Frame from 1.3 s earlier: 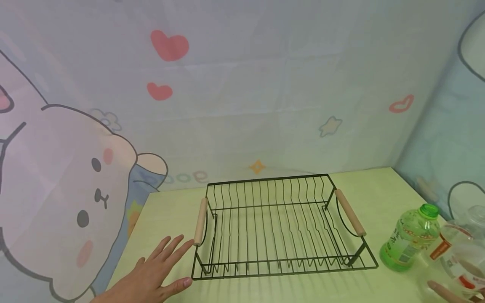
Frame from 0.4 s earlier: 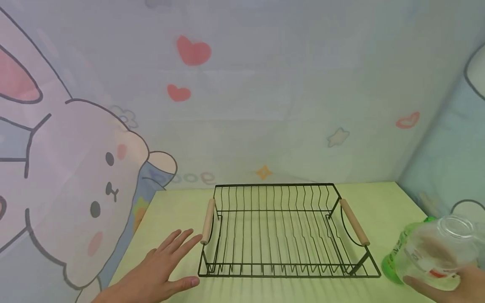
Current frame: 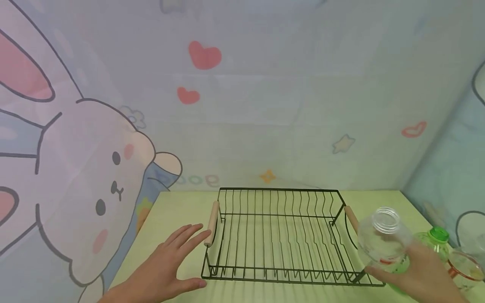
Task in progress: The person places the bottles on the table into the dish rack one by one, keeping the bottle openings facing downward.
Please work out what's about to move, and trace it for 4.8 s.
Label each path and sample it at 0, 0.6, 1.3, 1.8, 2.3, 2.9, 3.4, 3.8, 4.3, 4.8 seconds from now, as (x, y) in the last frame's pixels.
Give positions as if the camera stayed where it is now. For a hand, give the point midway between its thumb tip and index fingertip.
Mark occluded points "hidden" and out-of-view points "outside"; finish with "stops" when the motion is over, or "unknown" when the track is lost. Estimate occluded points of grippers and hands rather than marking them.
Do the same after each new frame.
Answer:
clear water bottle with red and white label: (383, 245) (326, 241) (290, 251) (288, 252) (286, 246) (276, 217) (275, 210) (275, 215) (278, 219) hidden
left hand: (211, 248) (231, 248) (284, 253) (276, 253) (271, 249) (259, 226) (257, 223) (259, 229) (263, 233) unknown
right hand: (361, 243) (315, 239) (286, 242) (282, 243) (282, 235) (318, 204) (291, 202) (282, 198) (278, 199) unknown

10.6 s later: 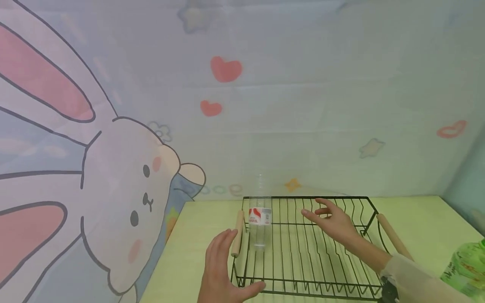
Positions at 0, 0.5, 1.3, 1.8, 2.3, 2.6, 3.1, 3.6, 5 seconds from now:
left hand: (249, 248) (258, 242) (265, 246) (267, 256) (267, 260) (267, 260) (274, 259) (277, 257) (265, 257)
right hand: (304, 202) (313, 214) (334, 236) (350, 251) (358, 259) (369, 258) (404, 261) (454, 272) (450, 268)

